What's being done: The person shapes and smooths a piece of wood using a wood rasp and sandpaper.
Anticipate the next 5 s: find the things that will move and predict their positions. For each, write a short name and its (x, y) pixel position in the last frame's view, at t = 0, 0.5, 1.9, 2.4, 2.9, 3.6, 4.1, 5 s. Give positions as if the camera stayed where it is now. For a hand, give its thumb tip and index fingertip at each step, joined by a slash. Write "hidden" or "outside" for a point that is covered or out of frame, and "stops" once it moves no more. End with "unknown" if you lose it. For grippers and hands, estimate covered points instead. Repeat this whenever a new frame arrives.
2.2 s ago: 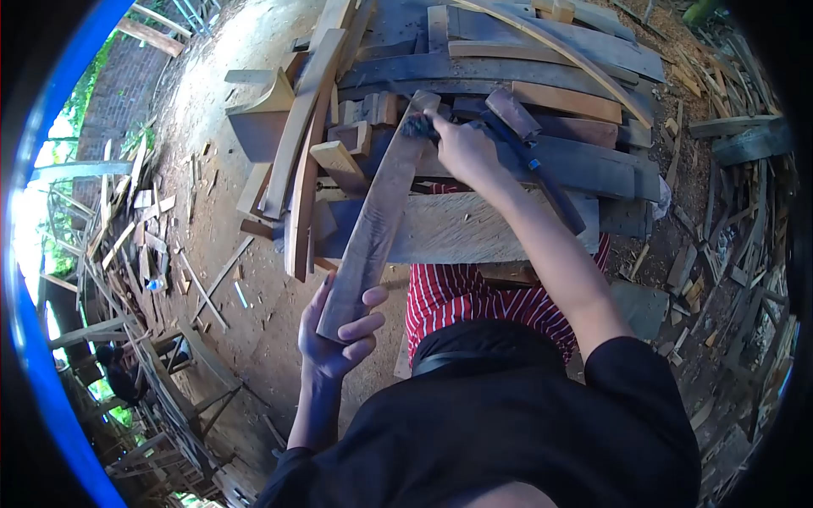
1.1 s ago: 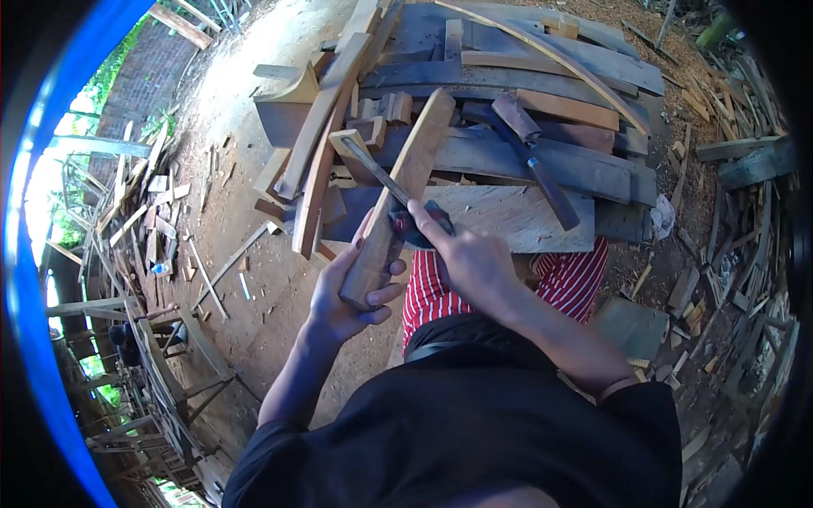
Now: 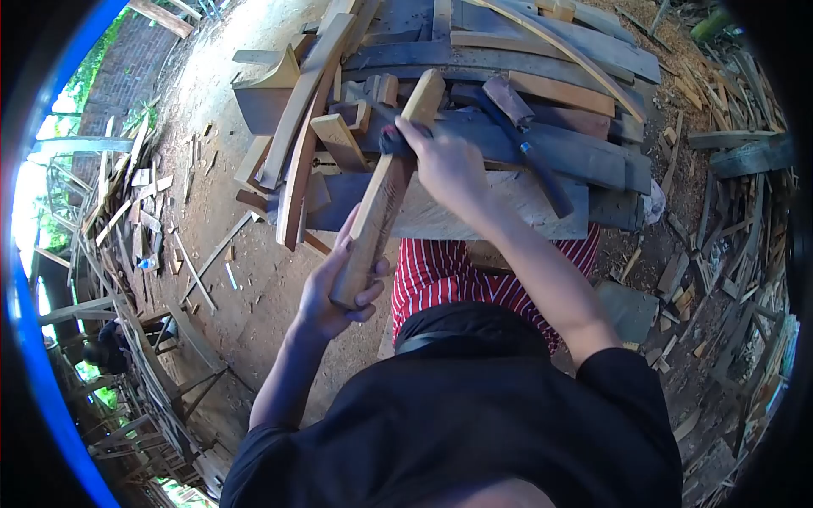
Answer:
wood rasp with cloth-wrapped handle: (396, 140) (403, 150) (405, 195) (414, 158) (430, 141) (411, 184) (413, 145) (423, 139)
left hand: (345, 241)/(365, 218) (345, 236)/(364, 211) (320, 221)/(366, 217) (329, 220)/(382, 218) stops
right hand: (423, 148)/(402, 118) (436, 172)/(415, 139) (440, 225)/(417, 181) (438, 182)/(427, 142) (452, 169)/(445, 130) (447, 214)/(425, 173) (445, 169)/(425, 133) (448, 155)/(435, 116)

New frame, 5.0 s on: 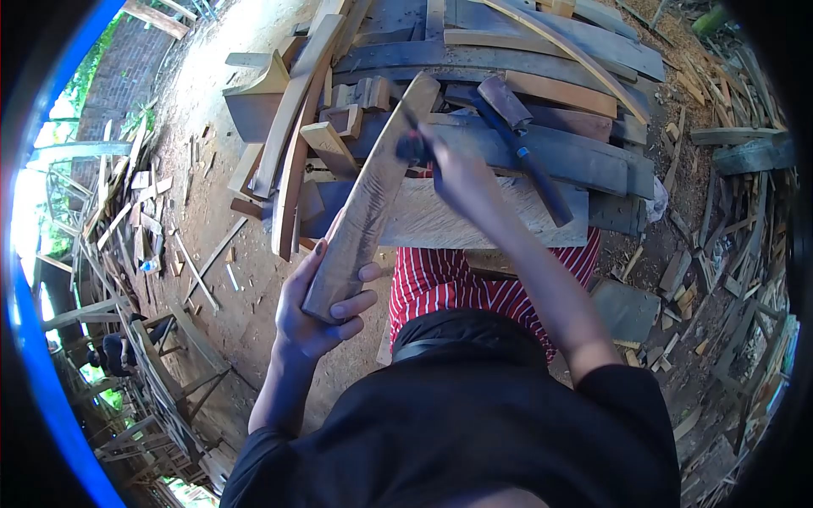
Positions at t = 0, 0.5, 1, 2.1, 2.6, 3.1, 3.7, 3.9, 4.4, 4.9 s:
flat brown wooden slat: (371, 197) (371, 196) (368, 196) (367, 206) (374, 204) (380, 197) (340, 188) (337, 177) (349, 180) (351, 169)
wood rasp with cloth-wrapped handle: (415, 146) (418, 126) (415, 153) (411, 121) (406, 129) (406, 154) (393, 116) (390, 137) (390, 163) (386, 186)
left hand: (319, 244)/(371, 240) (319, 246)/(369, 242) (315, 243)/(364, 235) (324, 249)/(364, 236) (338, 255)/(352, 222) (343, 256)/(358, 222) (243, 256)/(283, 218) (299, 243)/(280, 203) (315, 254)/(312, 256) (310, 242)/(302, 234)
right hand: (441, 162)/(428, 121) (440, 146)/(436, 111) (435, 175)/(430, 135) (434, 138)/(418, 101) (432, 144)/(417, 108) (438, 180)/(419, 132) (425, 126)/(408, 91) (424, 164)/(407, 125) (428, 189)/(411, 142) (420, 213)/(409, 157)

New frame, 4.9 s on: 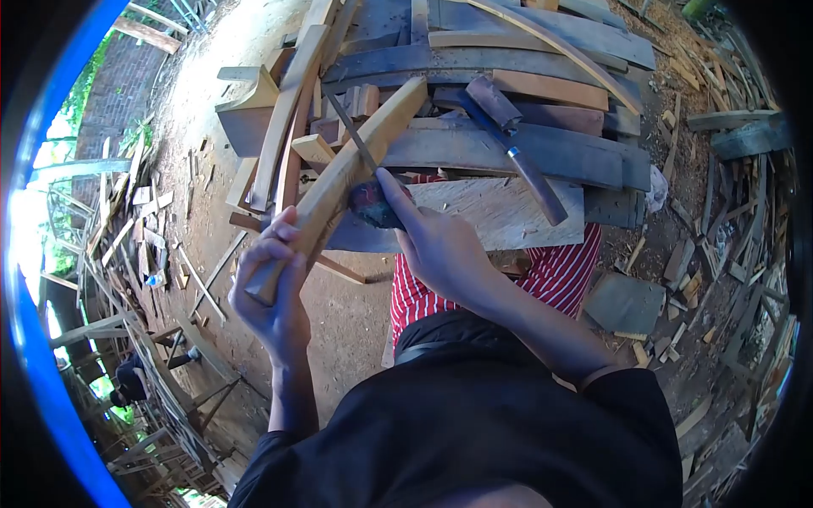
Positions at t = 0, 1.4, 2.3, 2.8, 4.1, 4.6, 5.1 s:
flat brown wooden slat: (335, 184) (345, 183) (324, 191) (349, 201) (355, 190) stops
wood rasp with cloth-wrapped handle: (375, 197) (383, 143) (364, 158) (383, 172) (382, 186) (390, 182) (406, 140)
left hand: (301, 258)/(292, 250) (300, 259)/(297, 265) (287, 262)/(277, 264) (324, 274)/(323, 278) (328, 270)/(319, 281) (333, 274)/(324, 286) (335, 272)/(325, 283)
right hand: (410, 221)/(395, 167) (407, 158)/(395, 106) (394, 178)/(366, 126) (418, 192)/(391, 142) (428, 216)/(403, 164) (425, 218)/(403, 166) (428, 166)/(414, 115)

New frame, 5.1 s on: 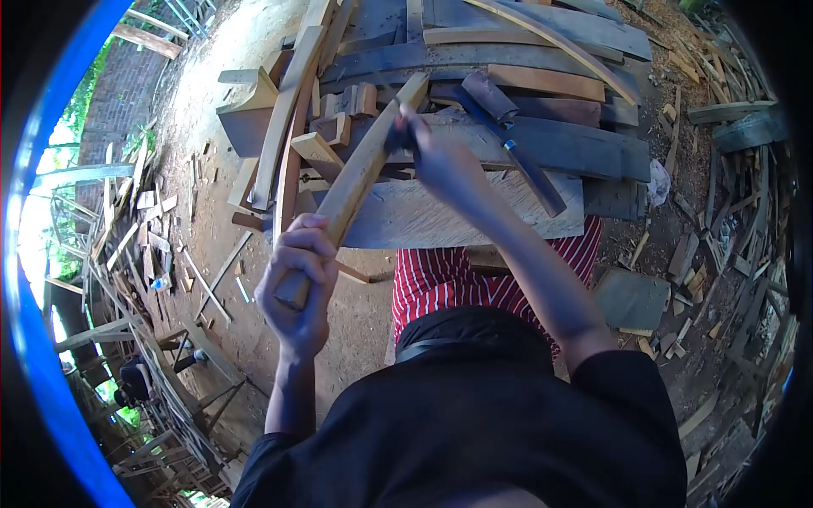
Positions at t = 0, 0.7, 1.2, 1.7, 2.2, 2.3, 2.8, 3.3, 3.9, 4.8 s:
flat brown wooden slat: (352, 185) (336, 172) (338, 171) (346, 178) (342, 175) (343, 179) (322, 179) (321, 188) (325, 183) (295, 242)
wood rasp with cloth-wrapped handle: (401, 135) (379, 174) (391, 140) (409, 109) (401, 125) (400, 142) (350, 166) (359, 144) (374, 157) (512, 111)
left hand: (330, 262)/(319, 273) (297, 254)/(280, 262) (294, 249)/(279, 257) (315, 260)/(298, 271) (307, 259)/(297, 271) (308, 264)/(297, 275) (265, 250)/(251, 249) (277, 254)/(263, 257) (283, 257)/(270, 257) (212, 294)/(210, 274)
right hand: (424, 160)/(409, 110) (410, 209)/(390, 157) (412, 151)/(406, 105) (429, 126)/(416, 88) (428, 138)/(411, 98) (428, 157)/(407, 114) (387, 188)/(364, 138) (388, 147)/(364, 100) (414, 174)/(395, 129) (431, 180)/(388, 132)

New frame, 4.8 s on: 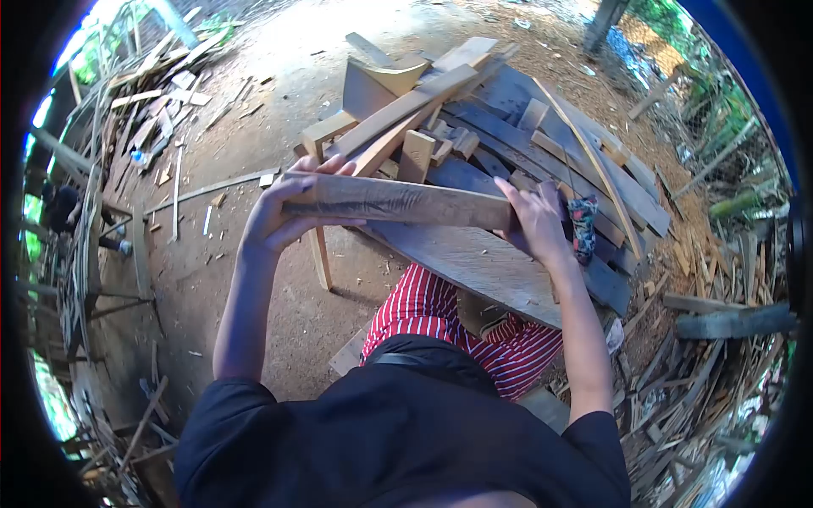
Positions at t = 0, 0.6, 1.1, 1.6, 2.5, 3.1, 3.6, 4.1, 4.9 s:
flat brown wooden slat: (398, 201) (504, 192) (484, 192) (465, 204) (496, 189) (503, 191) (496, 185) (489, 180) (491, 173)
wood rasp with cloth-wrapped handle: (582, 218) (582, 218) (578, 212) (581, 209) (508, 209) (516, 201) (511, 202) (522, 180) (516, 180)
left hand: (302, 180)/(316, 163) (462, 228)/(477, 240) (453, 221)/(478, 239) (419, 228)/(452, 242) (455, 224)/(459, 193) (447, 232)/(445, 204) (437, 221)/(437, 193) (426, 212)/(424, 186) (417, 200)/(418, 174)
right hand: (501, 231)/(501, 180) (493, 219)/(509, 215) (575, 233)/(593, 220) (572, 218)/(584, 219) (504, 238)/(516, 200) (512, 224)/(519, 191) (514, 218)/(517, 193) (519, 198)/(520, 184) (513, 195)/(522, 172)

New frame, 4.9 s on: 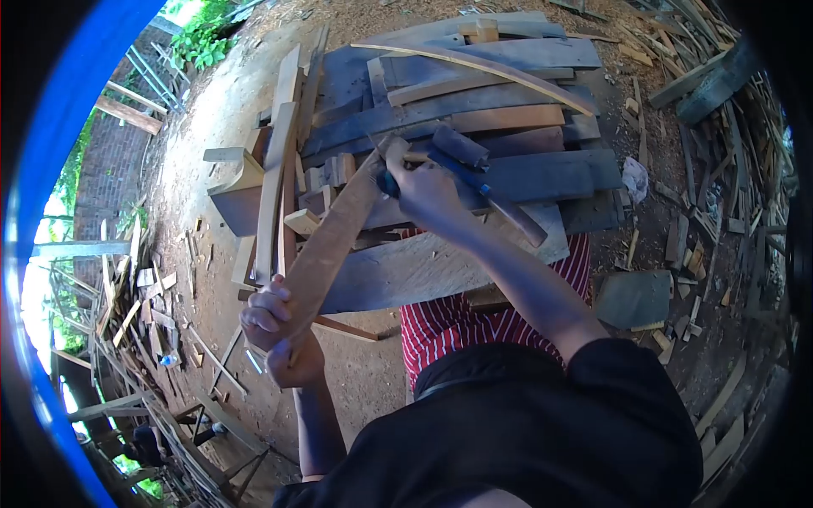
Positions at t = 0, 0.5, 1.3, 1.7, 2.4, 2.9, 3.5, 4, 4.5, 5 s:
wood rasp with cloth-wrapped handle: (389, 180) (390, 184) (389, 178) (388, 168) (385, 194) (386, 185) (389, 225) (388, 196) (393, 170) (396, 177)
right hand: (407, 187)/(397, 157) (402, 201)/(396, 169) (401, 188)/(394, 158) (399, 176)/(393, 155) (407, 210)/(397, 174) (400, 203)/(386, 162) (419, 246)/(400, 202) (407, 207)/(393, 164) (404, 180)/(399, 146) (413, 188)/(403, 158)

